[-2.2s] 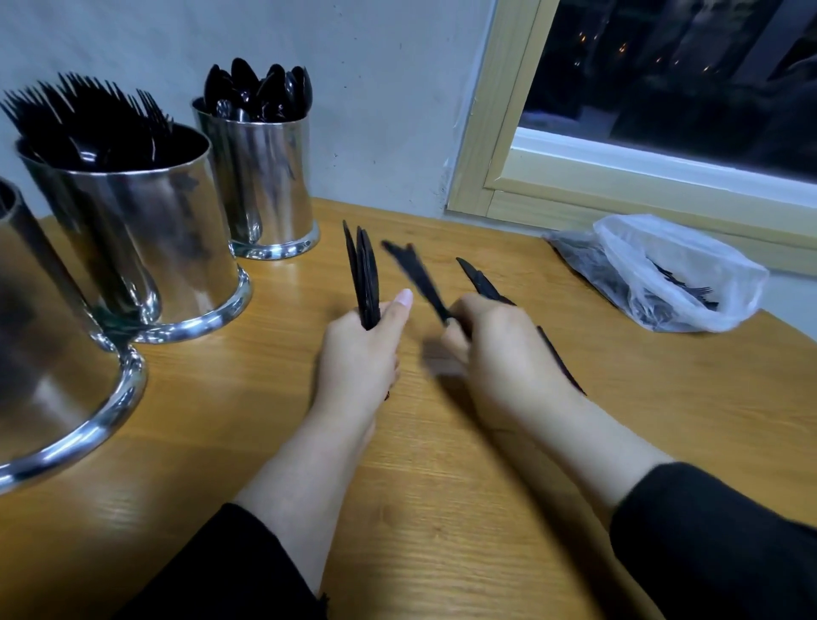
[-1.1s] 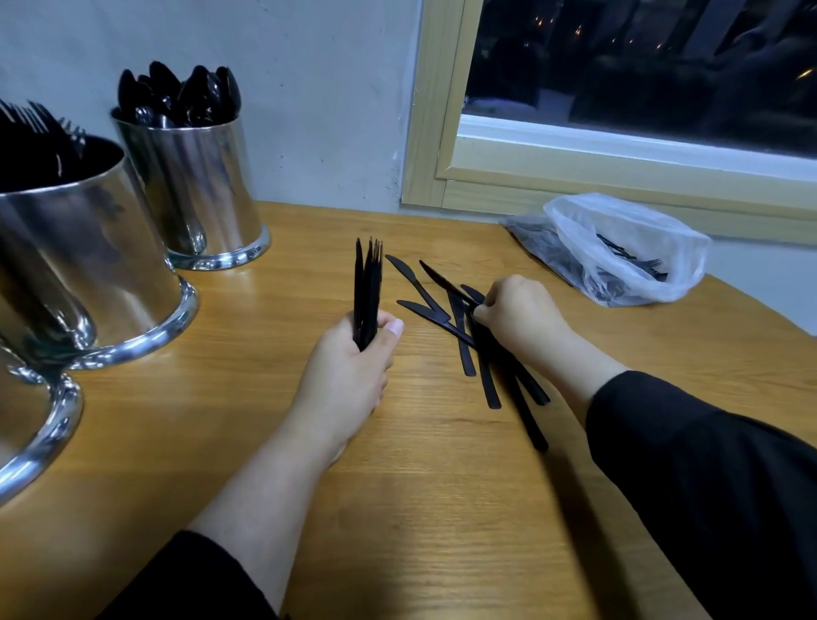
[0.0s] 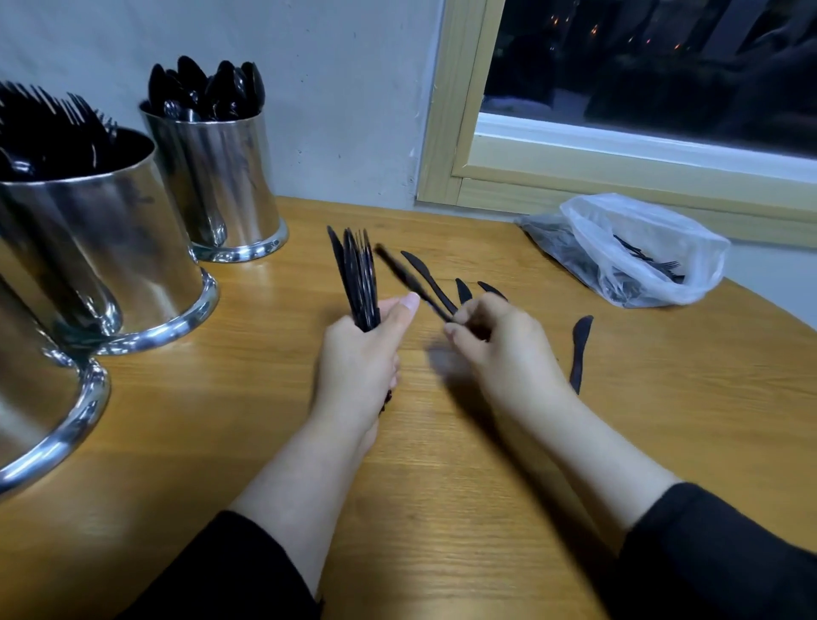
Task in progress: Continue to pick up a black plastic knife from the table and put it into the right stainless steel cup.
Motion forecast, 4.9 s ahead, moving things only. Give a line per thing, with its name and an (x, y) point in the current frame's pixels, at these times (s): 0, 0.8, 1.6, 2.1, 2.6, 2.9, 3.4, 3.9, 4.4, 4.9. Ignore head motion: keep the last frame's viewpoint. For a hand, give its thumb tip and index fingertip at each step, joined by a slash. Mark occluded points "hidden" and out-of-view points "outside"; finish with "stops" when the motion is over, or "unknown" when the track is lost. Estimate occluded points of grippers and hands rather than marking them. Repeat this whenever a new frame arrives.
bunch of black plastic knives: (365, 313) (405, 316) (382, 313) (356, 316) (387, 310) (387, 310) (390, 310) (391, 310) (389, 310) (351, 305)
black plastic knife: (431, 283) (431, 283) (432, 283) (408, 274) hidden hidden hidden hidden hidden hidden
black plastic knife: (466, 313) (466, 313) (466, 313) (466, 313) (466, 313) (475, 326) (464, 312) (459, 306) (491, 273) (388, 289)
black plastic knife: (503, 303) (503, 303) hidden hidden (526, 315) (525, 324) hidden hidden hidden hidden
left hand: (411, 297)/(413, 307) (433, 309)/(435, 325) (411, 304)/(416, 302) (390, 291)/(396, 305) (413, 294)/(420, 327) (412, 295)/(418, 326) (415, 297)/(421, 327) (415, 296)/(423, 327) (415, 298)/(428, 317) (402, 280)/(396, 302)
right hand: (449, 323)/(458, 327) (558, 345)/(582, 358) (432, 293)/(452, 292) (415, 291)/(430, 305) (532, 327)/(530, 314) (470, 340)/(520, 352) (468, 332)/(487, 325) (466, 321)/(487, 315) (497, 284)/(499, 290) (414, 315)/(415, 326)

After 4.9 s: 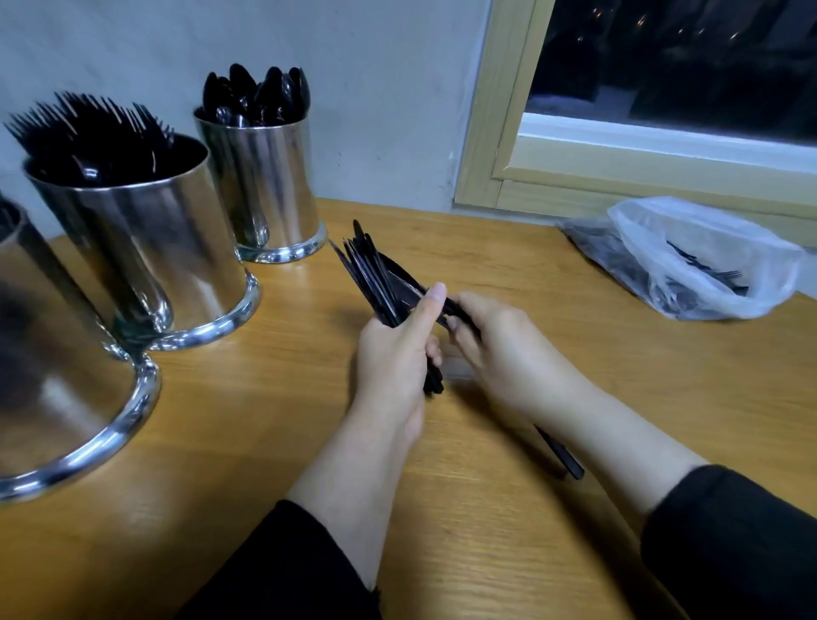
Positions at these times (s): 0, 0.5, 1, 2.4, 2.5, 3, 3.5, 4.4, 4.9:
bunch of black plastic knives: (392, 311) (367, 308) (315, 291) (429, 332) (426, 330) (419, 326) (456, 302) (532, 303) (475, 239)
black plastic knife: (440, 302) (451, 355) hidden hidden hidden hidden hidden hidden hidden
black plastic knife: (530, 422) (530, 422) (527, 455) (574, 363) (569, 366) (578, 316) (563, 289) hidden hidden
black plastic knife: hidden (533, 362) (533, 362) (547, 355) (543, 358) (561, 312) (539, 296) hidden hidden
left hand: (444, 287)/(438, 309) (394, 289)/(404, 306) (340, 258)/(367, 275) (460, 319)/(456, 305) (456, 314)/(453, 295) (452, 311)/(446, 325) (500, 295)/(486, 302) (515, 346)/(514, 330) (452, 314)/(435, 275)
right hand: (455, 322)/(456, 334) (498, 343)/(504, 320) (499, 424)/(507, 421) (526, 357)/(542, 352) (524, 362)/(535, 359) (529, 313)/(532, 294) (479, 325)/(466, 315) (512, 291)/(522, 293) (450, 202)/(435, 216)

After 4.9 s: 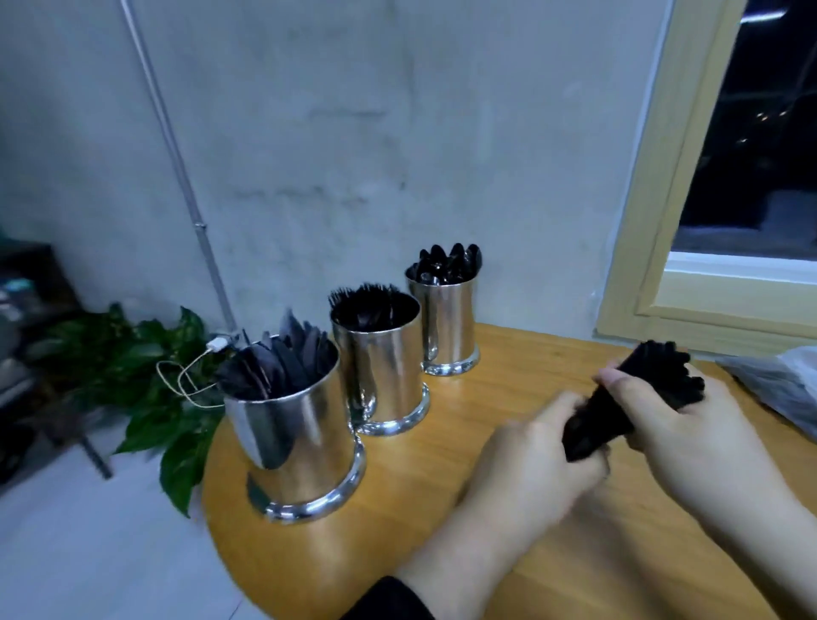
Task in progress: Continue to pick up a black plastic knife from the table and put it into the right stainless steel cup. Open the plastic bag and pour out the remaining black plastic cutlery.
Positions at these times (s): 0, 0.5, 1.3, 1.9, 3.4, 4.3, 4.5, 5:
bunch of black plastic knives: (625, 401) (284, 293) (268, 381) hidden hidden hidden hidden hidden
translucent plastic bag: (785, 386) (785, 386) (785, 386) (785, 386) outside (718, 484) (697, 496) (744, 494)
pile of black plastic cutlery: (785, 399) (785, 399) (785, 399) (785, 399) outside (679, 497) (687, 515) (701, 490)
left hand: (605, 451)/(590, 416) (227, 307)/(243, 265) (423, 299)/(444, 259) (782, 491)/(759, 440) (756, 471)/(705, 456) (584, 427)/(591, 428) (614, 460)/(608, 426) (596, 418)/(583, 456)
right hand: (605, 371)/(594, 381) (331, 240)/(351, 261) (488, 353)/(480, 362) outside outside (723, 440)/(719, 408) (757, 516)/(767, 462) outside

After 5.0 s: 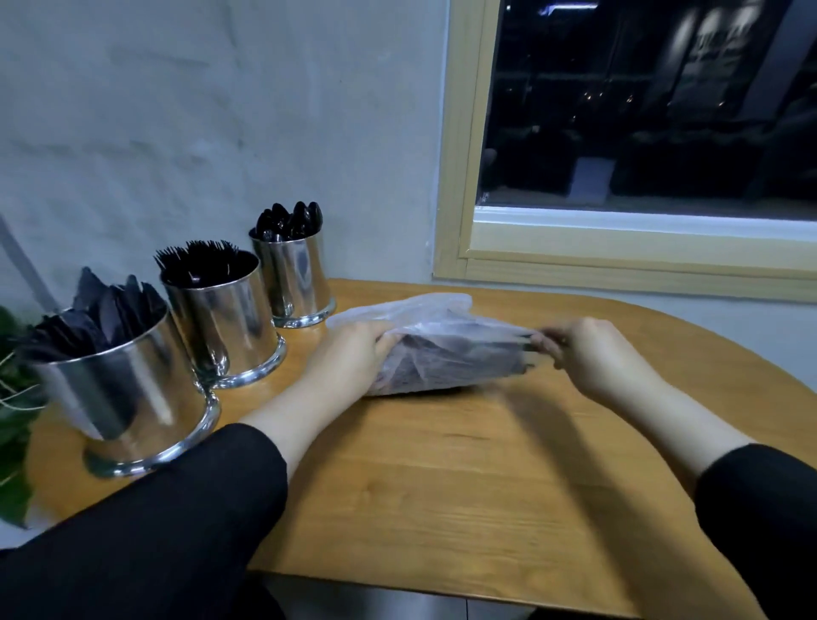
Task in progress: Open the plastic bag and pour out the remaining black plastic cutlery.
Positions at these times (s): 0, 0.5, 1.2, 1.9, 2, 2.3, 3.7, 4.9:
translucent plastic bag: (437, 345) (418, 299) (411, 303) (451, 269) (455, 267) (442, 278) (497, 228) (437, 250)
pile of black plastic cutlery: (447, 360) (413, 350) (407, 358) (441, 352) (441, 352) (431, 363) (423, 388) (423, 388)
left hand: (396, 331)/(384, 359) (353, 225)/(344, 251) (424, 247)/(375, 192) (437, 242)/(429, 248) (424, 251)/(412, 258) (399, 246)/(426, 246) (379, 197)/(408, 171) (422, 242)/(421, 220)
right hand: (537, 338)/(544, 355) (520, 220)/(516, 234) (440, 202)/(445, 217) (510, 104)/(504, 111) (535, 102)/(526, 107) (561, 146)/(553, 149) (611, 213)/(590, 208) (498, 264)/(504, 251)

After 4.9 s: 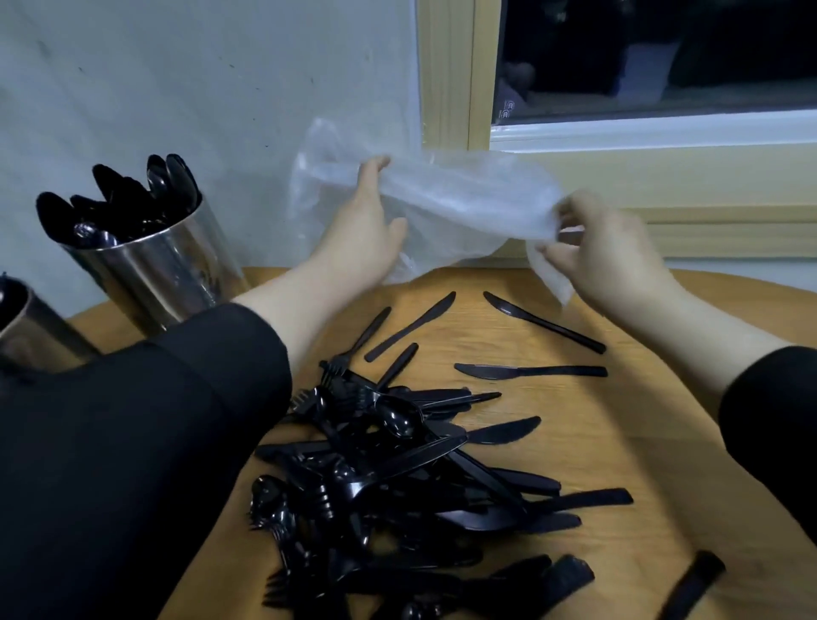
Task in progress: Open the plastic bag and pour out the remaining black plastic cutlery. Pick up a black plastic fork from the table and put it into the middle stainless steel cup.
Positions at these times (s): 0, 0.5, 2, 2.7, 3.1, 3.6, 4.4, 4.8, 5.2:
translucent plastic bag: (434, 207) (442, 264) stops
pile of black plastic cutlery: (408, 473) (416, 490) (464, 580) (452, 558) (452, 606) stops
left hand: (394, 211)/(389, 168) (451, 355)/(440, 327) (368, 371)/(355, 313) (352, 483)/(356, 417) outside outside outside outside outside
right hand: (540, 241)/(550, 215) (516, 342)/(516, 322) (499, 583)/(491, 462) (502, 513)/(485, 464) outside/(464, 593) outside/(519, 601) outside outside outside

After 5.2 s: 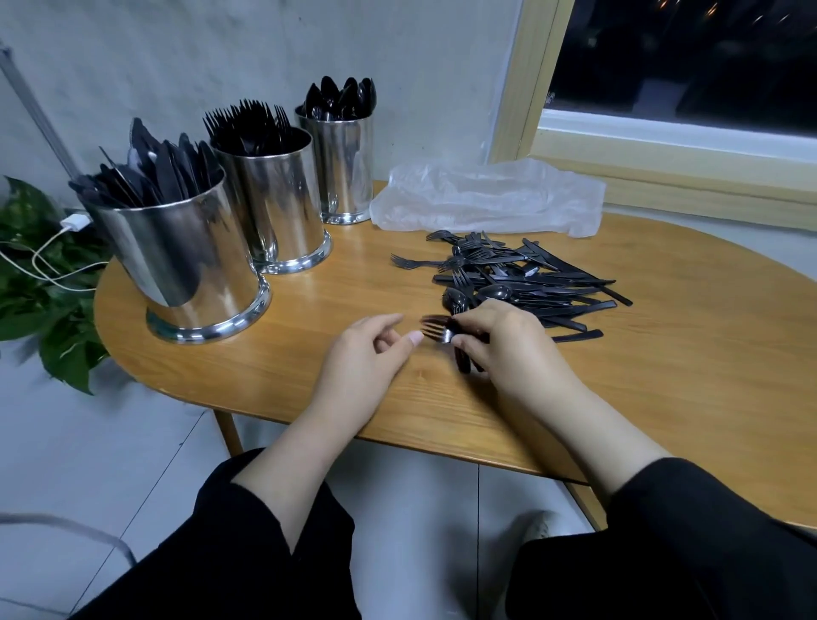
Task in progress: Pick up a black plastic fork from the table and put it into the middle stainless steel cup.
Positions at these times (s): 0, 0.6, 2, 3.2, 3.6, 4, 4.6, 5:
bunch of black plastic forks: (470, 335) (459, 328) (420, 300) (408, 303) (406, 303) (397, 307) (404, 305) (422, 308)
black plastic fork: hidden hidden (474, 299) (474, 302) (480, 284) (408, 305) hidden hidden
black plastic fork: hidden hidden (478, 321) (478, 321) (478, 321) (479, 322) (497, 265) (431, 295)
left hand: (415, 332)/(408, 317) (436, 301)/(448, 304) (439, 289)/(447, 305) (428, 285)/(432, 304) (435, 283)/(440, 295) (409, 282)/(425, 309) (420, 285)/(446, 288) (451, 297)/(455, 310)
right hand: (456, 337)/(447, 325) (475, 336)/(473, 320) (495, 316)/(481, 299) (479, 321)/(497, 319) (488, 295)/(493, 308) (486, 320)/(475, 305) (500, 258)/(495, 263) (518, 313)/(512, 306)

